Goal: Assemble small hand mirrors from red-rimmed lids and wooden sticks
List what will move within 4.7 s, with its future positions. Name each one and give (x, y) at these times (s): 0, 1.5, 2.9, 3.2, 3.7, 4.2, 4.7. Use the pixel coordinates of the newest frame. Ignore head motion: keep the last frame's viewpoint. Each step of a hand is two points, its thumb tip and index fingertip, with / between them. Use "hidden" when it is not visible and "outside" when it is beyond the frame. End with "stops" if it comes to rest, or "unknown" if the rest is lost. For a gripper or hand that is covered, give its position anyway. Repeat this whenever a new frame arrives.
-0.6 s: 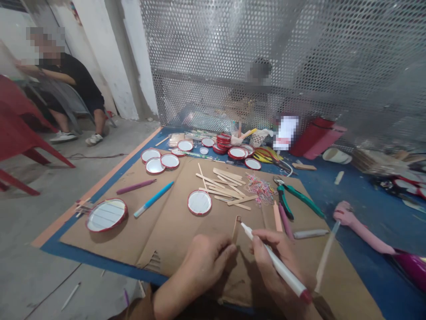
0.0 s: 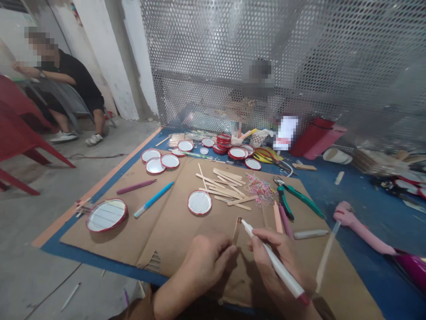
white marker with red end: (274, 261) (273, 260) (269, 252) (275, 240) (268, 244) stops
wooden stick with red tip: (236, 232) (236, 232) (236, 221) (233, 216) (236, 220) stops
left hand: (232, 247)/(225, 263) (233, 248)/(226, 263) (232, 233)/(229, 246) (231, 230)/(230, 238) (230, 236)/(227, 245) stops
right hand: (254, 238)/(251, 232) (254, 238)/(250, 232) (252, 235)/(251, 227) (257, 225)/(257, 219) (252, 230)/(251, 222) stops

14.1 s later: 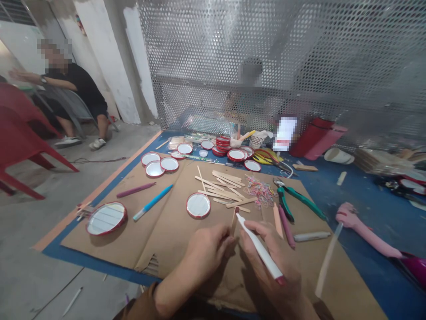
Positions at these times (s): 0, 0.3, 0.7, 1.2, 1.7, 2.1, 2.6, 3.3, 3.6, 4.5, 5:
white marker with red end: (260, 248) (260, 249) (265, 248) (262, 245) (262, 245) (263, 246) (262, 246) (260, 245) (262, 248) (271, 249) (262, 245)
right hand: (245, 235)/(243, 225) (245, 234)/(243, 226) (249, 233)/(249, 225) (247, 232)/(245, 222) (247, 234)/(246, 224) (247, 234)/(245, 225) (247, 235)/(245, 225) (247, 234)/(244, 224) (248, 235)/(245, 225) (253, 234)/(253, 225) (248, 234)/(247, 223)

